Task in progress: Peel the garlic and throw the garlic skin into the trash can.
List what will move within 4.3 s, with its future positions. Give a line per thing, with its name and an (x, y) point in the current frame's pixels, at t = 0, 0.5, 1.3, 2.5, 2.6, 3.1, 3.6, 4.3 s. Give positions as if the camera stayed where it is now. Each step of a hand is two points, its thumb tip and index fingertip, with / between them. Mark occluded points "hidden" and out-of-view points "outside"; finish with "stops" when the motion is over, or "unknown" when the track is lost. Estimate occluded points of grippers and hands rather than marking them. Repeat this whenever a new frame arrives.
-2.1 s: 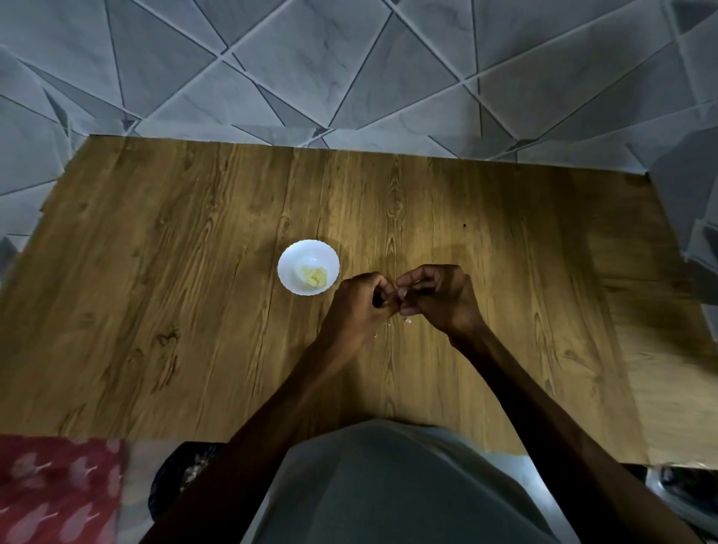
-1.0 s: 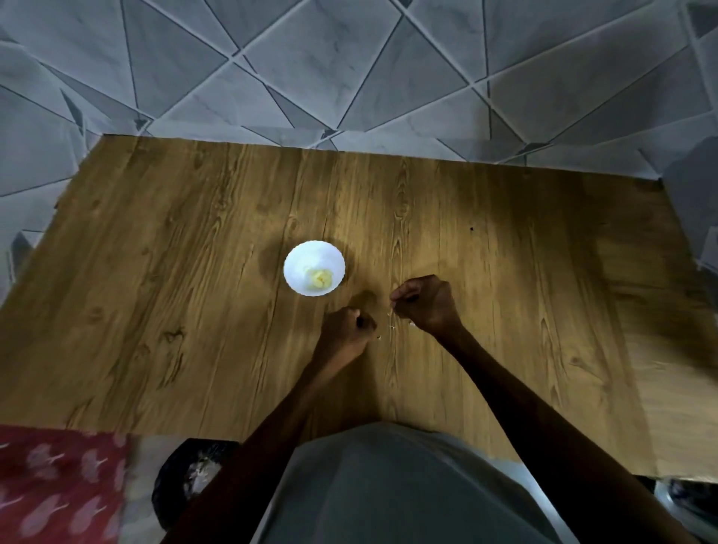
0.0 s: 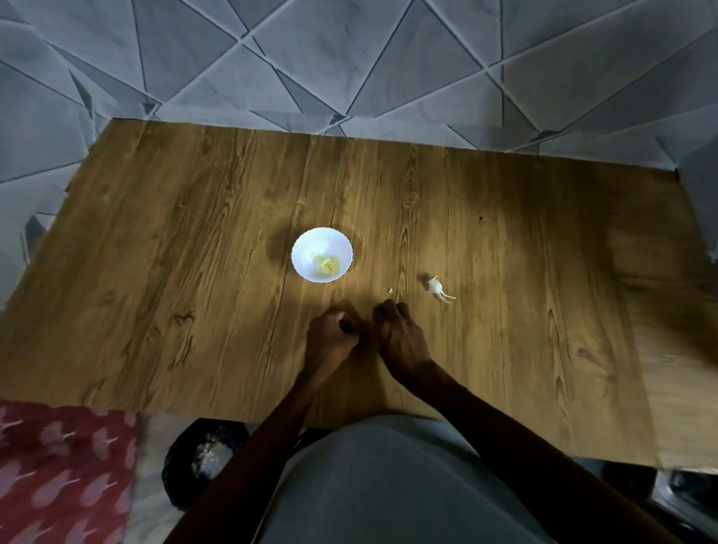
garlic skin scraps: hidden hidden (292, 326) (273, 356) (274, 358) (297, 392) (316, 409) (315, 429)
left hand: (357, 334)/(357, 328) (343, 322)/(348, 326) (329, 315)/(335, 311) (314, 328)/(326, 324) (313, 328)/(326, 324) (323, 341)/(336, 338) (324, 343)/(338, 339) (325, 355)/(336, 349)
right hand: (390, 344)/(382, 323) (384, 333)/(380, 331) (371, 317)/(359, 310) (384, 324)/(379, 322) (382, 324)/(379, 323) (414, 332)/(407, 333) (391, 330)/(380, 326) (356, 368)/(345, 368)

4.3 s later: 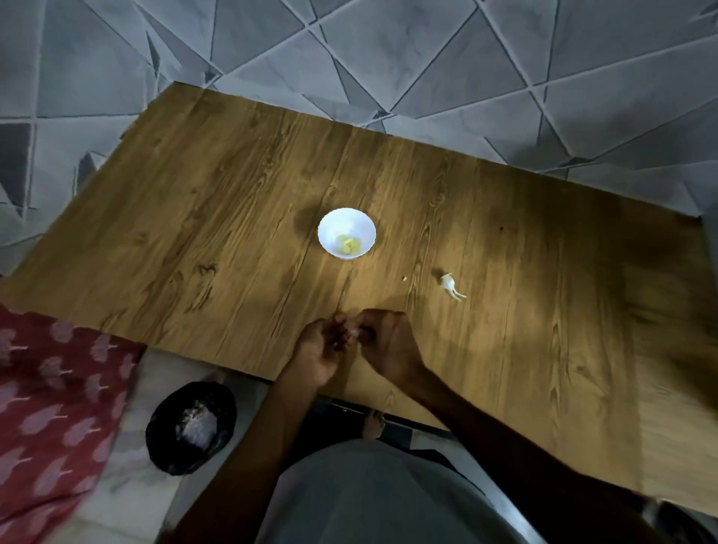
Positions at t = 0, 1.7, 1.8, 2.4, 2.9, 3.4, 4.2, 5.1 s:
left hand: (334, 324)/(346, 319) (153, 444)/(149, 434) (129, 448)/(124, 442) (232, 342)/(236, 338) (405, 277)/(411, 272) (383, 248)/(392, 250) (404, 265)/(409, 266) (440, 285)/(449, 273)
right hand: (363, 338)/(353, 337) (169, 423)/(175, 423) (151, 425)/(154, 424) (280, 337)/(269, 334) (436, 291)/(429, 288) (422, 272)/(415, 269) (467, 293)/(462, 285) (451, 285)/(452, 280)

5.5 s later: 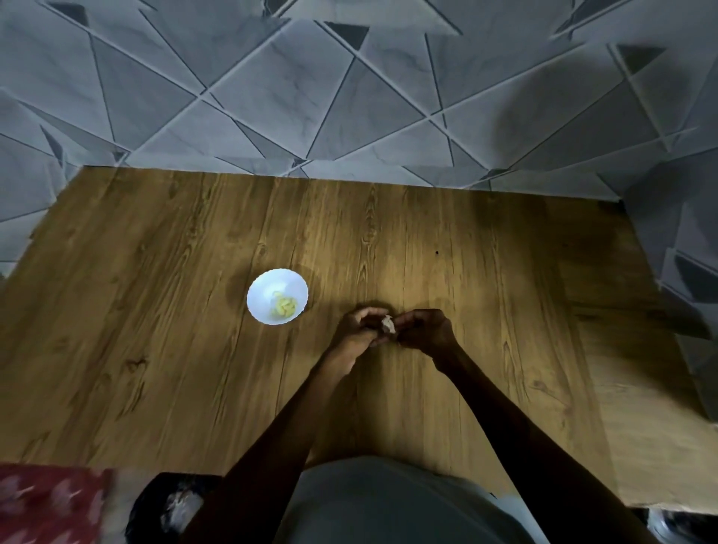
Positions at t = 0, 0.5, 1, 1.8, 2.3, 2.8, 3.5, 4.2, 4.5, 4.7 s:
left hand: (386, 334)/(389, 315) (382, 325)/(380, 317) (380, 319)/(381, 312) (383, 334)/(385, 325) (382, 334)/(380, 328) (382, 336)/(381, 329) (371, 324)/(374, 323) (366, 345)/(369, 338) (350, 368)/(344, 325) (352, 366)/(344, 324)
right hand: (397, 333)/(397, 325) (390, 323)/(389, 321) (390, 321)/(390, 314) (391, 323)/(389, 323) (389, 324)/(384, 323) (389, 328)/(385, 326) (394, 327)/(393, 327) (384, 339)/(386, 340) (391, 363)/(395, 348) (389, 358)/(393, 340)

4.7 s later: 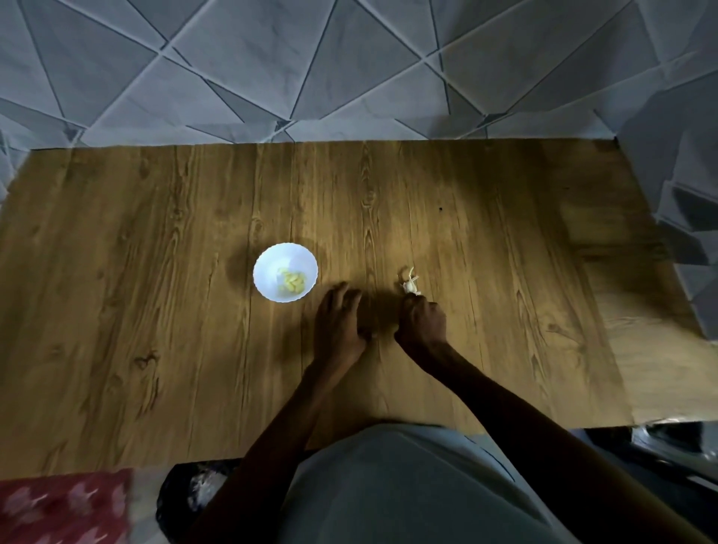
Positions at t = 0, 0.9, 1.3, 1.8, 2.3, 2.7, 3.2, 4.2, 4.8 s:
small garlic clove: hidden (392, 315) (394, 314) (383, 308) (375, 304) (364, 308) (366, 312) stops
left hand: (371, 332)/(357, 292) (377, 316)/(384, 317) (388, 314)/(389, 311) (375, 307)/(379, 309) (369, 306)/(375, 308) (357, 311)/(363, 313) (355, 312)/(359, 311) (363, 309)/(368, 309) (363, 320)/(361, 324)
right hand: (407, 320)/(408, 302) (399, 316)/(393, 309) (403, 319)/(402, 317) (395, 313)/(388, 316) (386, 305)/(378, 312) (380, 305)/(379, 305) (376, 306)/(372, 306) (380, 309)/(375, 312) (391, 307)/(383, 306)

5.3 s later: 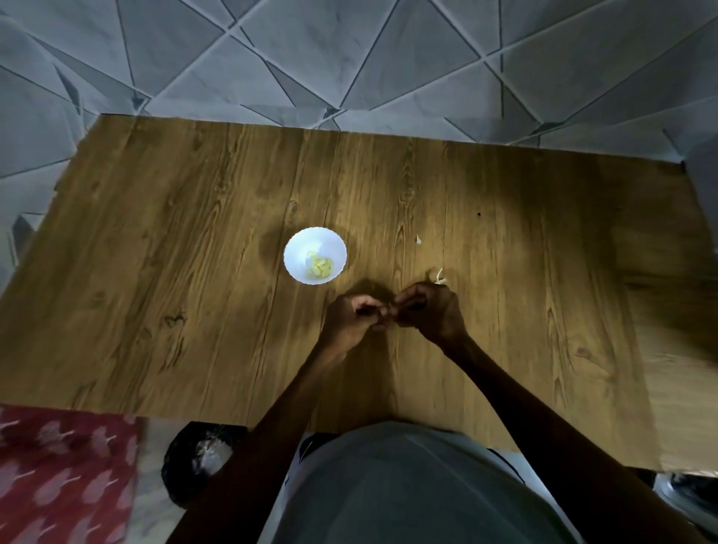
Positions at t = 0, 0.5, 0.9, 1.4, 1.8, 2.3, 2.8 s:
small garlic clove: (390, 308) (356, 298) stops
papery garlic skin pieces: (418, 240) hidden hidden hidden hidden (357, 338) (340, 350)
left hand: (384, 313)/(386, 310) (354, 304)/(357, 298) (344, 308)/(349, 301) (356, 318)/(362, 313) (353, 313)/(364, 311) (353, 319)/(358, 319) (333, 329)/(347, 325)
right hand: (395, 310)/(398, 303) (398, 297)/(397, 275) (385, 305)/(383, 301) (418, 344)/(412, 317) (396, 345)/(396, 329) (381, 330)/(370, 333) (406, 349)/(389, 339)

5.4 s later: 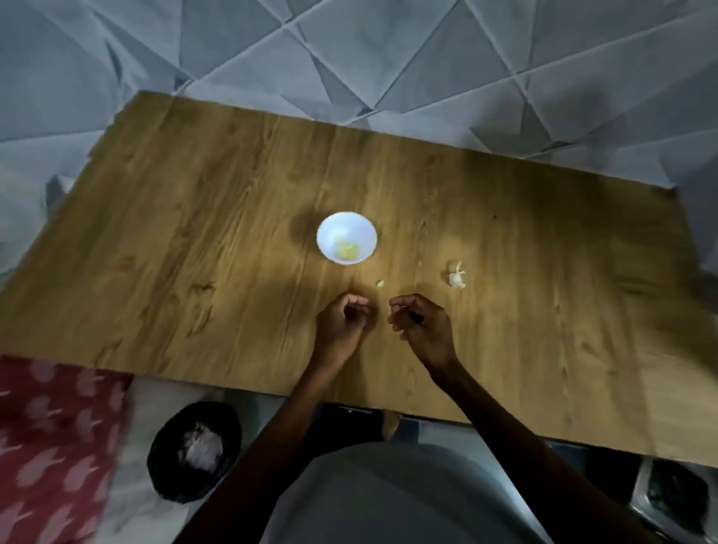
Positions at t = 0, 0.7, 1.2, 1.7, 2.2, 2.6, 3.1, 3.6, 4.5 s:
left hand: (359, 316)/(370, 307) (347, 232)/(351, 243) (377, 244)/(381, 247) (437, 280)/(435, 268) (453, 279)/(452, 273) (446, 275)/(447, 273) (460, 280)/(454, 275) (459, 284)/(455, 273) (456, 290)/(454, 279)
right hand: (394, 308)/(388, 303) (424, 282)/(417, 275) (487, 281)/(482, 271) (454, 275)/(455, 273) (461, 288)/(461, 277) (474, 284)/(469, 273) (474, 282)/(464, 282) (465, 285)/(462, 278) (467, 290)/(463, 285)

